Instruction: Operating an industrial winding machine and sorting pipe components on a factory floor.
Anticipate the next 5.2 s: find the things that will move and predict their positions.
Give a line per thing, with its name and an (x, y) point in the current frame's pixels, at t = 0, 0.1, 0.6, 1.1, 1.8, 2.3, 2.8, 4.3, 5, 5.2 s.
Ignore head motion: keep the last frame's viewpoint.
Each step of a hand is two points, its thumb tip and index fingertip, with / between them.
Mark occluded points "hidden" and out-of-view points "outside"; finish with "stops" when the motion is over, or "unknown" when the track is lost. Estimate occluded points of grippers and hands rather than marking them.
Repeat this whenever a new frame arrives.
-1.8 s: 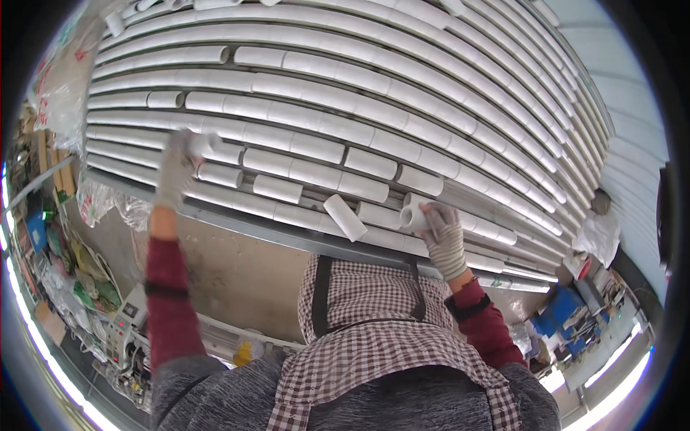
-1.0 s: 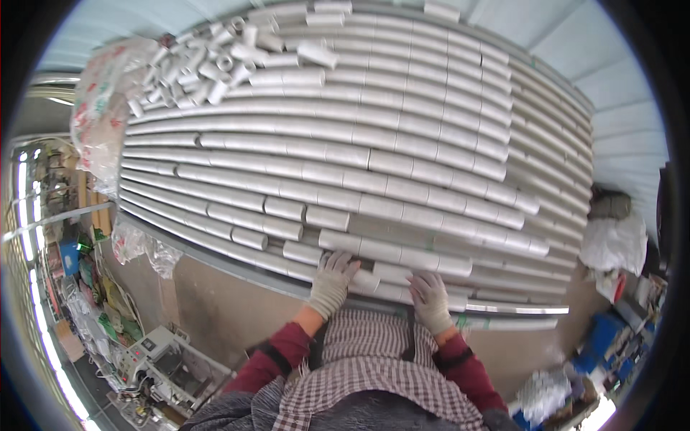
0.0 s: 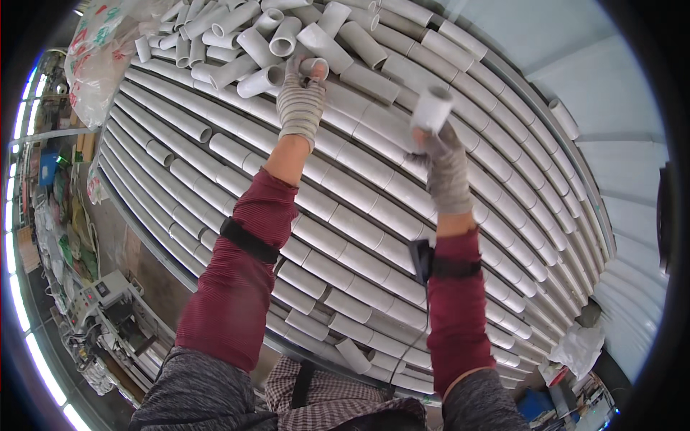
short white tube: (431, 110) (407, 97) (431, 328) (476, 357) hidden hidden hidden hidden hidden hidden
short white tube: (313, 70) (325, 72) (417, 288) (381, 319) hidden hidden hidden hidden hidden hidden
left hand: (322, 66)/(303, 56) (340, 75)/(321, 63) (413, 322)/(416, 299) (366, 321)/(377, 306) (319, 404)/(312, 395) outside outside outside outside outside
right hand: (417, 129)/(419, 109) (408, 118)/(403, 106) (430, 352)/(427, 315) (474, 365)/(489, 352) (372, 325)/(371, 312) (267, 353)/(258, 345) (205, 394)/(205, 393) outside outside outside

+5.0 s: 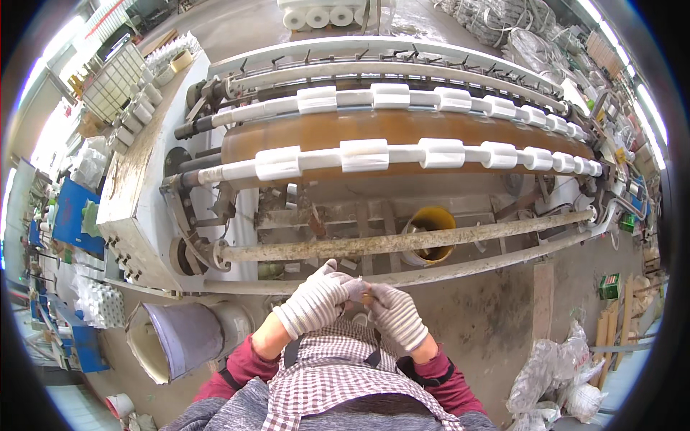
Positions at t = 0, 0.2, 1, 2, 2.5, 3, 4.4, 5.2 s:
blade with yellow grip: (364, 293) (373, 265) (514, 175) (465, 50) (329, 81) (273, 74) (529, 80) hidden
left hand: (349, 313)/(367, 289) (332, 235)/(336, 206) (251, 163)/(245, 156) (271, 154)/(268, 154) (282, 151)/(278, 148) (303, 104)/(312, 96) (476, 71)/(485, 69) (540, 92)/(536, 90)
right hand: (365, 301)/(366, 293) (388, 276)/(389, 275) (512, 201)/(516, 180) (483, 69)/(470, 46) (367, 89)/(340, 79) (308, 86)/(293, 78) (531, 84)/(523, 76) (538, 77)/(532, 70)

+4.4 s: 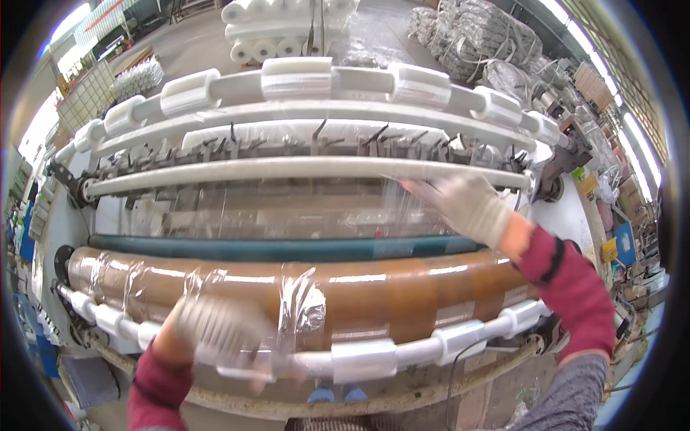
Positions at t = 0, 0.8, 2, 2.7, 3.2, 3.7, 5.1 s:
blade with yellow grip: (397, 180) hidden hidden (96, 376) (43, 287) (34, 274) (34, 274)
long steel winding shaft: (350, 79) (350, 79) (350, 79) (350, 79) (350, 79) (350, 79) (33, 228)
left hand: (250, 186)/(286, 168) (469, 175)/(464, 168) (524, 380)/(524, 376) outside (60, 383)/(60, 381) (54, 314)/(51, 310) (51, 225)/(54, 215)
right hand: (416, 182)/(388, 169) (469, 144)/(457, 131) (577, 218)/(573, 204) (111, 380)/(110, 371) (48, 291)/(49, 289) (43, 281)/(42, 278) (66, 190)/(67, 191)

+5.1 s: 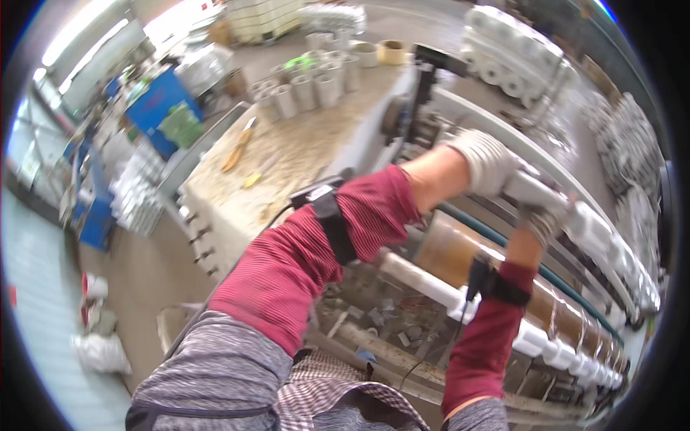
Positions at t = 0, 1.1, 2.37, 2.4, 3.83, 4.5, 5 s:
long steel winding shaft: (566, 210) (553, 217) hidden hidden (585, 229) (554, 241) (583, 232)
roll of clear film: (588, 226) (588, 226) (321, 142) (294, 149) hidden hidden hidden
roll of clear film: hidden hidden (471, 166) (451, 162) hidden hidden hidden
roll of clear film: hidden hidden hidden hidden (578, 212) (462, 197) (430, 150)
roll of clear film: hidden hidden hidden hidden hidden (629, 281) (587, 233)
gray spacer tube: hidden hidden (391, 153) (367, 155) hidden hidden hidden
gray spacer tube: hidden hidden hidden hidden hidden (612, 270) (550, 208)
left hand: (492, 180)/(496, 171) (220, 132)/(218, 94) (285, 143)/(304, 132) (262, 147)/(282, 133) (379, 142)/(382, 125) (331, 114)/(337, 119) (510, 194)/(511, 180)
right hand: (571, 194)/(554, 183) (275, 300)/(281, 271) (518, 173)/(499, 155) (500, 165)/(482, 147) (609, 343)/(609, 333) (653, 288)/(648, 283) (630, 248)/(616, 227)

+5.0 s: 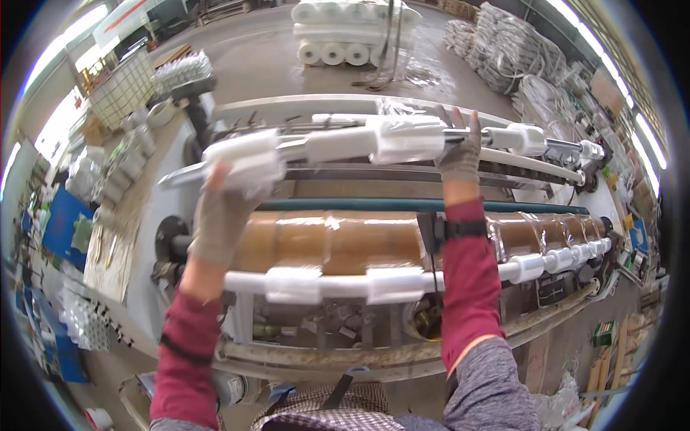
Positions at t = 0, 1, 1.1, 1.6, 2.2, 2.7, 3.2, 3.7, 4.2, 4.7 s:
long steel winding shaft: (361, 141) hidden hidden hidden (462, 136) (496, 132) (465, 155) (512, 140) (464, 144) (333, 155)
roll of clear film: (244, 162) (194, 430) (181, 427) hidden hidden hidden hidden hidden hidden hidden
roll of clear film: (408, 138) (119, 399) (115, 380) hidden hidden hidden hidden hidden hidden hidden
roll of clear film: hidden hidden hidden hidden (527, 142) (523, 139) (523, 139) (433, 135) (300, 147) (247, 147)
roll of clear film: hidden hidden hidden hidden hidden (589, 150) (573, 152) (447, 139) (425, 134) (360, 130)
roll of clear film: hidden hidden hidden hidden hidden (603, 154) (567, 147) (526, 141) (513, 143) (487, 144)
gray spacer tube: hidden hidden hidden hidden hidden hidden hidden (402, 141) (364, 140) (313, 136)
left hand: (218, 171)/(239, 154) outside (129, 426)/(121, 424) (79, 306)/(85, 294) (231, 161)/(227, 140) (252, 142)/(247, 139) (247, 165)/(240, 171) (409, 170)/(385, 92) (279, 183)/(273, 124) (215, 197)/(204, 142)
right hand: (481, 114)/(450, 107) (113, 390)/(120, 387) (105, 368)/(113, 365) (126, 330)/(135, 321) (605, 218)/(603, 215) (619, 179)/(617, 178) (589, 151)/(590, 145) (569, 136)/(568, 132) (520, 151)/(497, 148) (361, 126)/(325, 114)

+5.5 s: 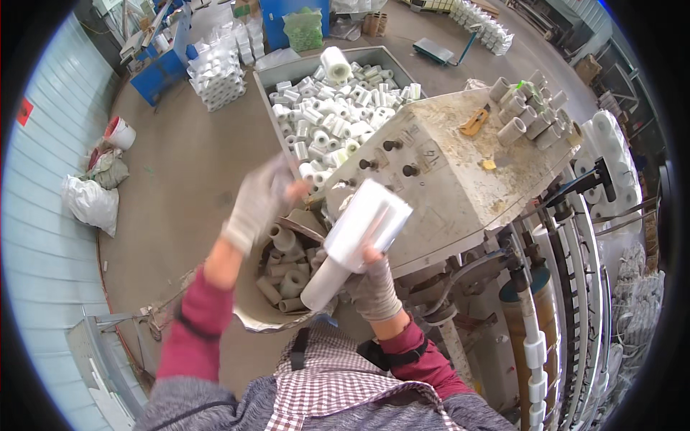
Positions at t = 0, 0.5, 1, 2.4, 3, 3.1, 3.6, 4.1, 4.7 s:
roll of clear film: (367, 224) (292, 209) hidden hidden hidden hidden hidden hidden hidden
roll of clear film: (604, 384) (604, 384) (604, 384) (604, 311) (376, 83) (355, 58) hidden hidden hidden
gray spacer tube: (325, 284) (299, 299) hidden hidden hidden hidden hidden hidden hidden
left hand: (302, 178)/(296, 167) (296, 308)/(295, 283) (268, 275)/(260, 247) (604, 292)/(605, 291) (255, 277)/(238, 244) (223, 304)/(207, 279) (195, 381)/(192, 375) (161, 406)/(165, 408) (136, 347)/(145, 350)
right hand: (374, 249)/(342, 225) (307, 190)/(282, 191) (593, 294)/(596, 277) (612, 320)/(610, 303) (421, 69)/(385, 63) (400, 37)/(375, 38) (93, 181)/(96, 183) (74, 311)/(76, 305) (94, 302)/(98, 302)

